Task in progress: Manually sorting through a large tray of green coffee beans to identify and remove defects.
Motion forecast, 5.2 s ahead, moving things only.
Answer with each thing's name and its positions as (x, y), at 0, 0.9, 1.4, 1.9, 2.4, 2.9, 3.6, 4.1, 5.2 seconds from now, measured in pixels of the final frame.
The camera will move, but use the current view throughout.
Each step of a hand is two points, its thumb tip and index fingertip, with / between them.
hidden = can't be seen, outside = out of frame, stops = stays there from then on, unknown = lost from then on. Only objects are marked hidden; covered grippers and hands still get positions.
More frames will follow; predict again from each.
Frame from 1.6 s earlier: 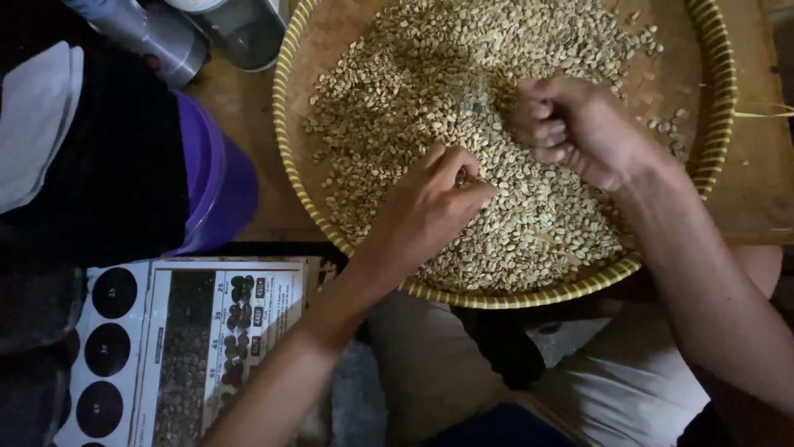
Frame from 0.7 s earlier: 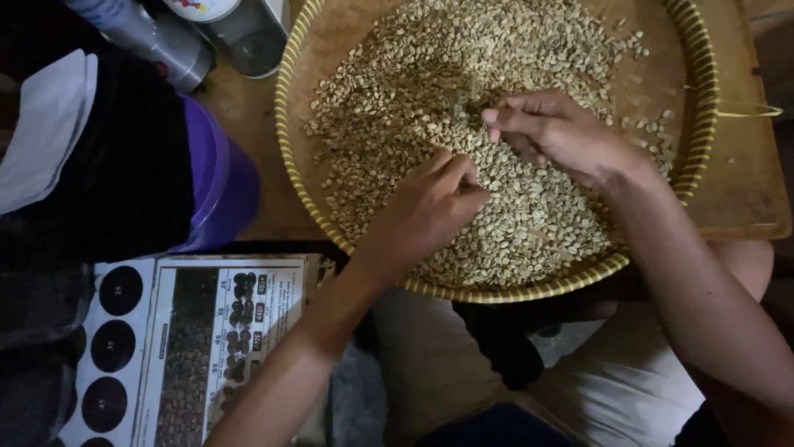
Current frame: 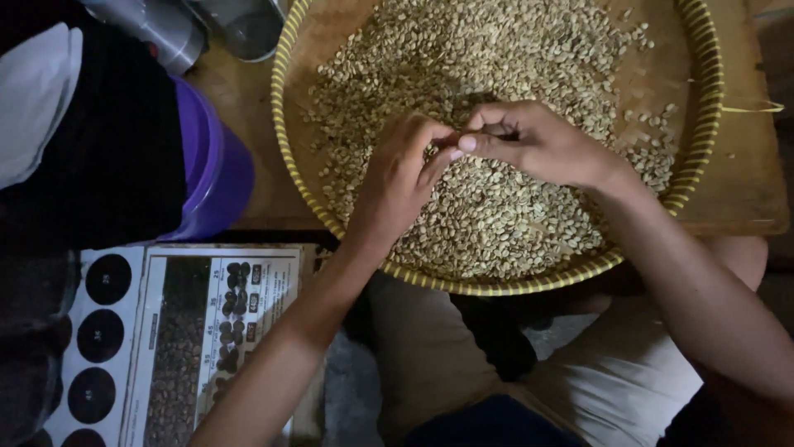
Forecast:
left hand: (455, 152)/(446, 139) (388, 135)/(387, 127) (421, 125)/(442, 91) (436, 150)/(444, 138) (427, 144)/(434, 132) (431, 146)/(436, 133) (433, 149)/(435, 135) (431, 140)/(440, 132) (449, 150)/(439, 154)
right hand: (472, 143)/(468, 149) (524, 63)/(503, 101) (560, 59)/(527, 47) (496, 154)/(496, 145) (477, 127)/(474, 100) (476, 223)/(456, 212) (472, 232)/(458, 222) (500, 166)/(493, 156) (540, 266)/(533, 262)

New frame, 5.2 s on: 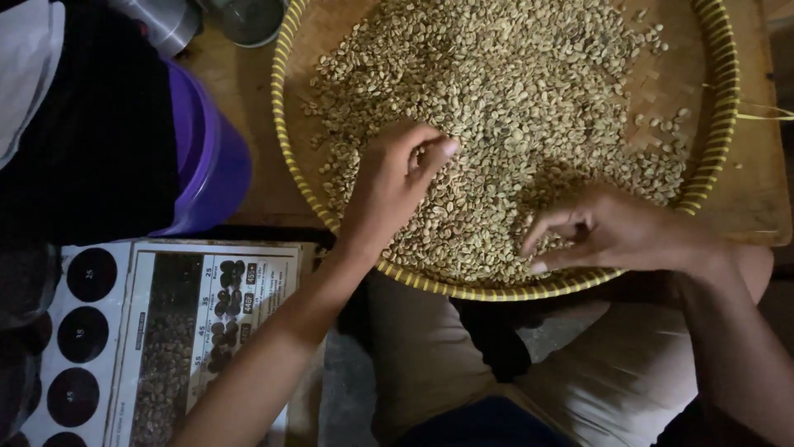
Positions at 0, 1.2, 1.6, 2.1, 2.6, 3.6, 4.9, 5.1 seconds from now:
left hand: (453, 145)/(443, 149) (463, 160)/(452, 150) (464, 191)/(472, 163) (429, 148)/(438, 149) (431, 191)/(436, 182) (456, 236)/(457, 226) (439, 165)/(443, 158) (438, 159)/(439, 151)
right hand: (543, 266)/(535, 261) (516, 134)/(501, 114) (540, 146)/(533, 130) (562, 153)/(549, 138) (573, 147)/(561, 135) (576, 145)/(564, 131) (518, 162)/(507, 142) (473, 174)/(463, 151)

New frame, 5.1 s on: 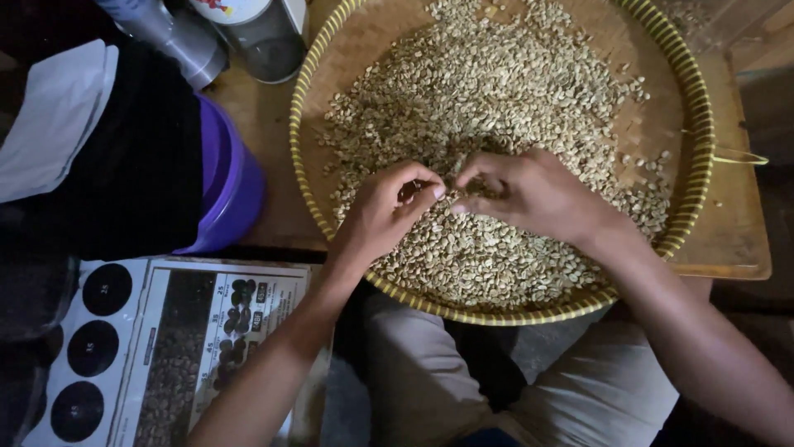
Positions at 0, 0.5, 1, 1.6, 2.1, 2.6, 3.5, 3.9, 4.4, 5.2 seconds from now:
left hand: (438, 191)/(439, 184) (421, 173)/(428, 165) (443, 218)/(464, 178) (446, 199)/(453, 192) (454, 232)/(457, 224) (453, 223)/(450, 219) (445, 187)/(433, 175) (439, 189)/(424, 174) (437, 202)/(433, 174) (439, 186)/(436, 157)
right hand: (469, 204)/(460, 184) (480, 135)/(475, 149) (491, 127)/(501, 143) (483, 132)/(490, 147) (507, 95)/(515, 111) (484, 119)/(467, 118) (451, 174)/(445, 180) (555, 64)/(567, 101) outside outside

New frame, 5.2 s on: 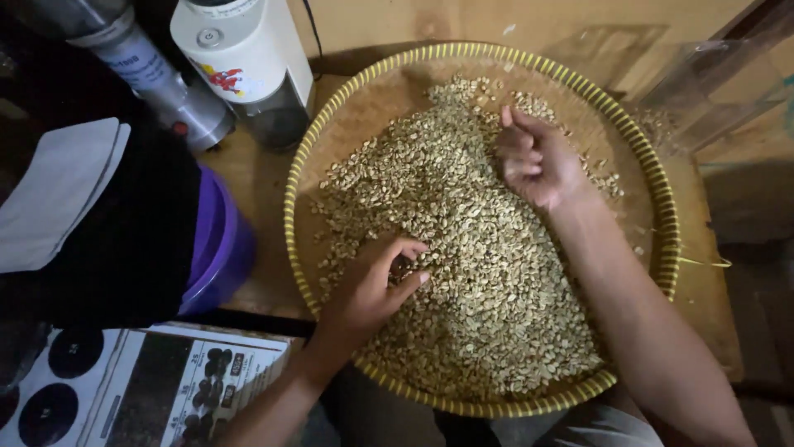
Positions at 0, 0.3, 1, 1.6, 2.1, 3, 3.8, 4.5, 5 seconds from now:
pile of green coffee beans: (469, 238) (469, 238) (469, 238) (469, 238) (469, 238) (465, 243) (463, 249) (464, 245) (472, 255)
left hand: (428, 277)/(426, 249) (425, 277)/(425, 250) (423, 279)/(424, 249) (408, 268)/(413, 244) (400, 270)/(409, 268) (447, 210)/(462, 214) (424, 385)/(388, 254) (459, 231)/(441, 169) (427, 242)/(438, 221)
right hand: (521, 104)/(508, 107) (488, 129)/(494, 149) (462, 180)/(464, 181) (462, 187)/(467, 186) (457, 182)/(460, 180) (492, 166)/(479, 157) (481, 169)/(482, 165) stops

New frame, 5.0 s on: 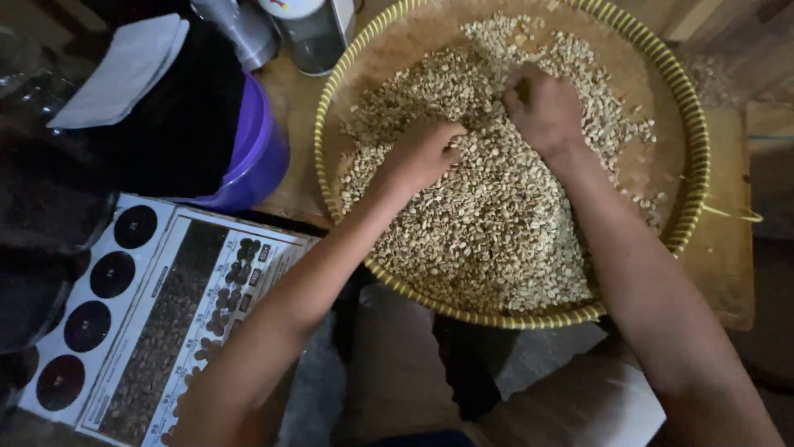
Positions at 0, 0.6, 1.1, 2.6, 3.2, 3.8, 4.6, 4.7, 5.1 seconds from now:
pile of green coffee beans: (494, 171) (491, 155) stops
left hand: (452, 153)/(465, 136) (452, 124)/(440, 153) (432, 105)/(454, 110) (444, 136)/(456, 126) (445, 138)/(457, 128) (445, 140)/(456, 131) (456, 140)/(460, 130) stops
right hand: (517, 95)/(512, 89) (467, 100)/(464, 98) (477, 99)/(480, 93) (479, 163)/(472, 147) (476, 174)/(467, 155) (477, 167)/(476, 146) (486, 136)/(484, 123) (483, 153)/(475, 146) (471, 171)/(457, 153)

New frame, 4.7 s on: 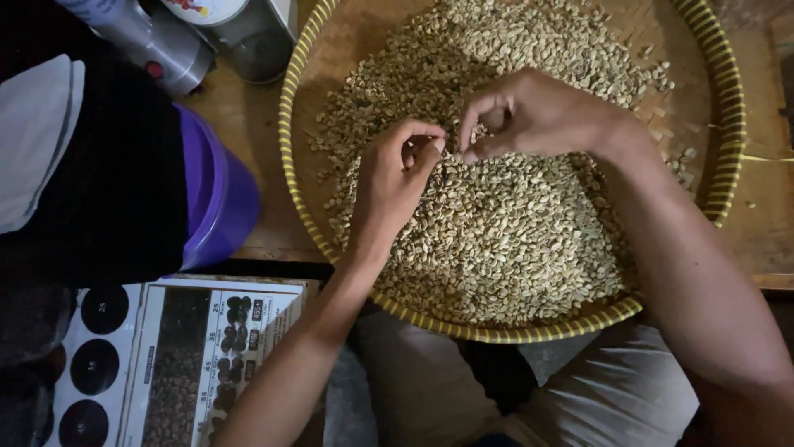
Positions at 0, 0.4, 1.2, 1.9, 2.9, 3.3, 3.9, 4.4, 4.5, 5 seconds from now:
pile of green coffee beans: (490, 166) (490, 166) (490, 166) (490, 166) (490, 166) (493, 168) (477, 172) (478, 168) (474, 169) (472, 159)
left hand: (442, 148)/(440, 135) (435, 147)/(437, 137) (437, 145)/(436, 132) (439, 145)/(440, 134) (453, 151)/(444, 139) (370, 118)/(403, 97) (392, 127)/(421, 92) (480, 224)/(448, 125) (489, 228)/(453, 120) (489, 229)/(472, 162)
right hand: (476, 158)/(465, 150) (466, 187)/(445, 164) (467, 188)/(445, 166) (483, 157)/(461, 156) (479, 122)/(464, 98) (464, 246)/(418, 195) (472, 148)/(457, 109) (462, 116)/(449, 106) (463, 118)/(447, 105) (525, 31)/(520, 33)

